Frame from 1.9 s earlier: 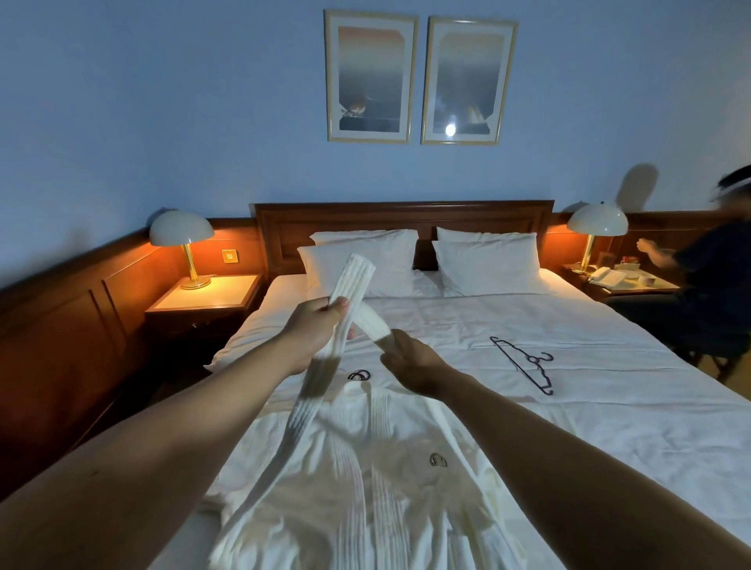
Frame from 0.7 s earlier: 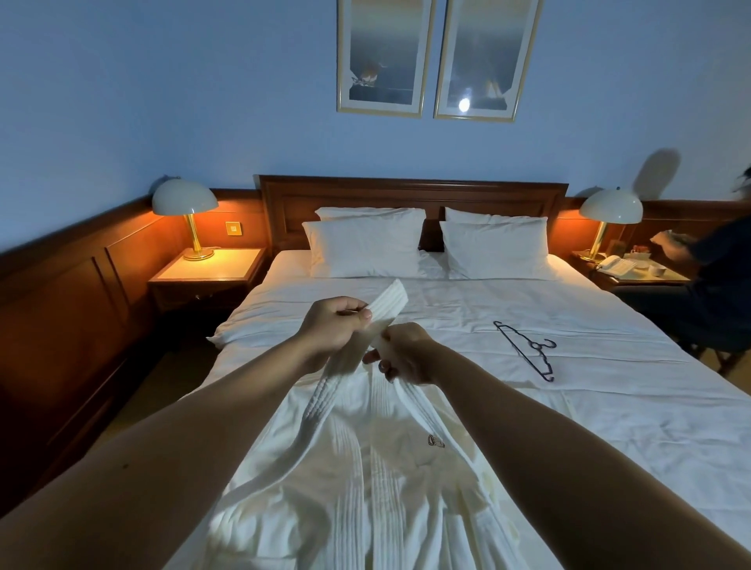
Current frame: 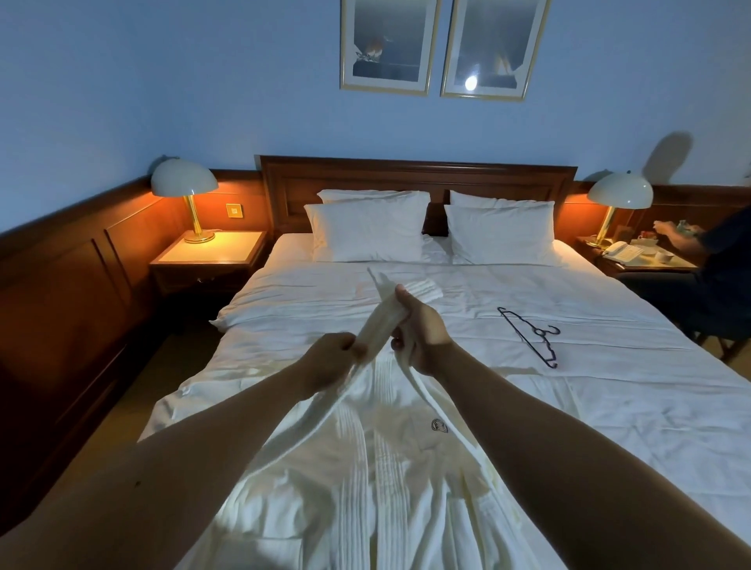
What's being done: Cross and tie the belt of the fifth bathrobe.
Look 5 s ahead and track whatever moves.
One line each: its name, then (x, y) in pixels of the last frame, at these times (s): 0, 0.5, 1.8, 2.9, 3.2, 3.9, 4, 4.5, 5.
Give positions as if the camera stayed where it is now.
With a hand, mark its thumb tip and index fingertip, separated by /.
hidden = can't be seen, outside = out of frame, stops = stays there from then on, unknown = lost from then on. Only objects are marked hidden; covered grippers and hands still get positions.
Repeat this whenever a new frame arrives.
white bathrobe belt: (381, 323) (372, 344) (365, 465) (369, 475) (373, 461) (358, 465) (355, 464) (350, 468) (364, 472)
left hand: (363, 346)/(362, 360) (358, 372)/(347, 384) (297, 434)/(295, 451) (360, 431)/(360, 429) (374, 435)/(376, 446) (341, 426)/(357, 442) (338, 424)/(356, 446) (348, 436)/(355, 441) (325, 455)/(324, 451)
right hand: (396, 288)/(389, 313) (382, 303)/(360, 338) (438, 445)/(446, 461) (389, 450)/(385, 450) (368, 426)/(364, 440) (371, 455)/(357, 446) (378, 457)/(356, 443) (360, 468)/(348, 450) (398, 480)/(396, 491)

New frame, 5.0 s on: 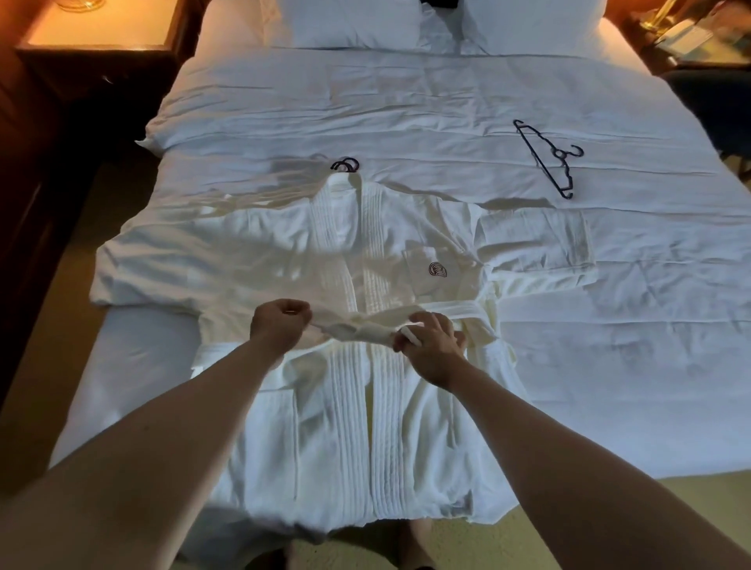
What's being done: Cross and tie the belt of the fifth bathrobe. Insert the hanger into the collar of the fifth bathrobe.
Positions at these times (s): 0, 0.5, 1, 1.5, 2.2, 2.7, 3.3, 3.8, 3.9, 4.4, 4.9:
white bathrobe belt: (356, 328) (350, 318) (356, 314) (361, 306) (350, 365) stops
white bathrobe with logo: (358, 343) (365, 338) (360, 340) (359, 344) (277, 319) stops
dark red plastic hanger: (548, 157) (548, 157) (548, 157) (548, 157) (548, 157) (548, 157) (548, 157) (548, 157) (548, 157) (548, 160) (533, 166)
left hand: (309, 313)/(308, 308) (230, 348)/(209, 338) (241, 332)/(216, 345) (217, 332)/(188, 345) (467, 330)/(452, 314) (520, 304)/(499, 310) (527, 257)/(516, 247) (549, 219)/(538, 208) (552, 214)/(547, 205) (561, 219)/(566, 196) (550, 189)/(554, 185)
right hand: (397, 340)/(394, 351) (449, 317)/(476, 310) (451, 314)/(472, 318) (488, 329)/(496, 331) (542, 344)/(541, 336) (551, 337)/(544, 336) (574, 260)/(567, 254) (567, 238)/(572, 221) (565, 239)/(569, 222) (560, 242)/(565, 225) (557, 240)/(561, 224)

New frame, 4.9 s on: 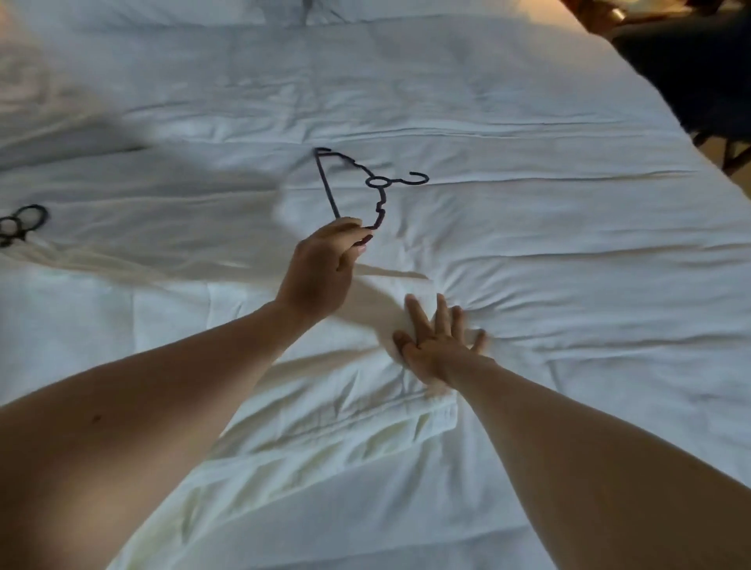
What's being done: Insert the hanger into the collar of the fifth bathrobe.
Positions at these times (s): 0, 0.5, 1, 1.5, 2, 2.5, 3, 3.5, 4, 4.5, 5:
white bathrobe with logo: (153, 400) (153, 400) (153, 400) (153, 400) outside outside outside outside outside outside outside
dark red plastic hanger: (356, 194) (98, 223) outside outside (5, 345) (29, 321) outside outside outside outside outside
left hand: (352, 245)/(364, 235) (51, 332)/(69, 309) outside outside outside outside outside outside outside outside outside
right hand: (399, 333)/(412, 296) (85, 260)/(154, 265) outside (28, 367)/(24, 363) (62, 358)/(65, 364) (74, 312)/(87, 329) outside (57, 333)/(32, 338) outside (3, 306)/(32, 261) (16, 311)/(39, 265)

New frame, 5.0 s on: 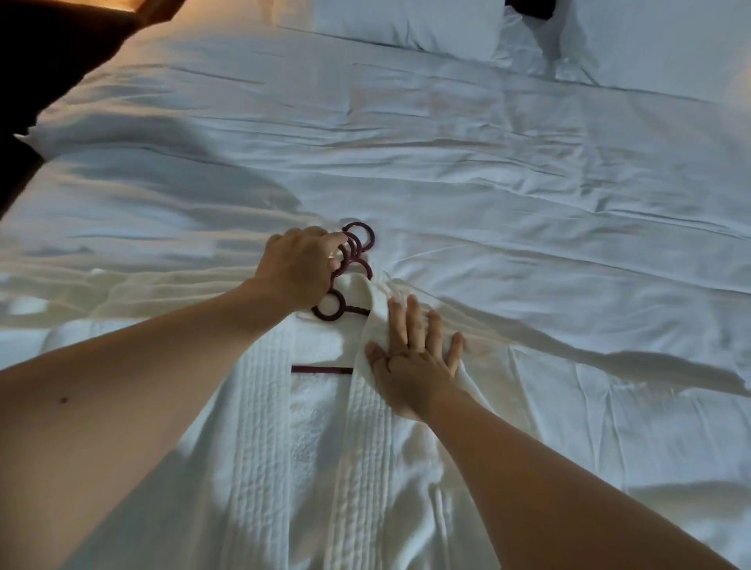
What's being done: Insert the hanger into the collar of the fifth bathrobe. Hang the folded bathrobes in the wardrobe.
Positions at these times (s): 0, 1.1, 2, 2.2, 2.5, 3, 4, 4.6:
white bathrobe with logo: (323, 470) outside hidden hidden hidden hidden hidden hidden
dark red plastic hanger: (327, 329) (308, 400) hidden hidden hidden hidden hidden hidden
left hand: (331, 257)/(343, 239) (326, 331)/(336, 317) unknown
right hand: (374, 344)/(396, 299) (349, 382)/(364, 308) unknown

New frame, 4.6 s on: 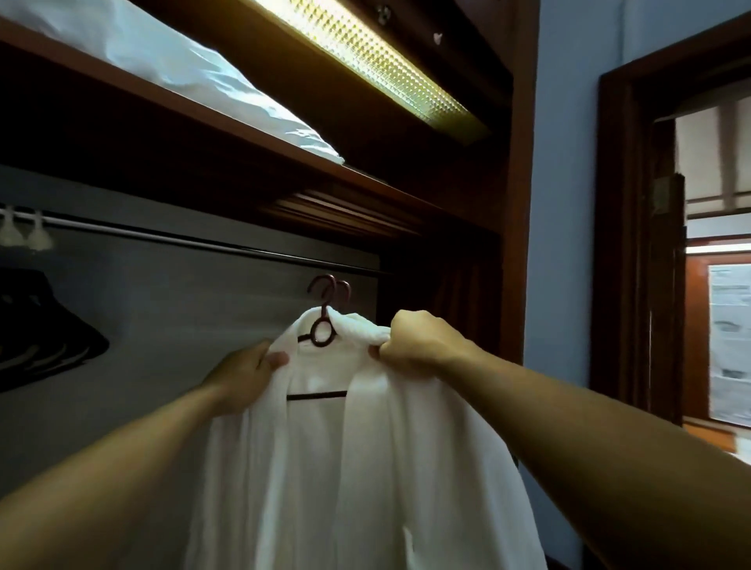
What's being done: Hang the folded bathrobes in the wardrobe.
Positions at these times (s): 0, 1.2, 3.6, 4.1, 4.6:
white bathrobe with logo: (334, 464) (320, 356) hidden hidden hidden
dark red plastic hanger: (320, 355) (321, 292) hidden hidden hidden
left hand: (283, 351)/(286, 359) (296, 283)/(292, 292) unknown
right hand: (377, 348)/(394, 346) (336, 289)/(344, 290) unknown

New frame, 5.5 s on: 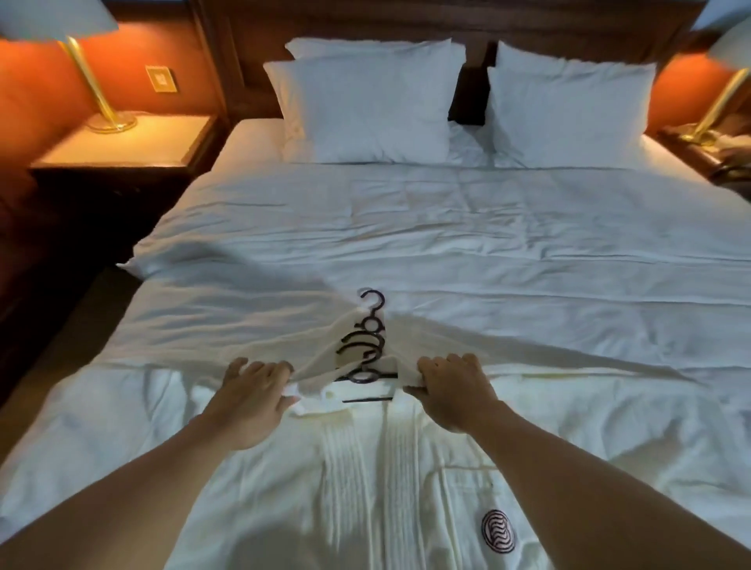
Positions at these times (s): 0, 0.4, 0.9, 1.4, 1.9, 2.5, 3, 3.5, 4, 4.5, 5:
bunch of white bathrobes on hangers: (370, 482) (268, 518) hidden hidden hidden hidden hidden hidden hidden hidden hidden
left hand: (290, 398)/(282, 382) outside unknown
right hand: (405, 379)/(424, 372) (182, 562)/(309, 426) unknown

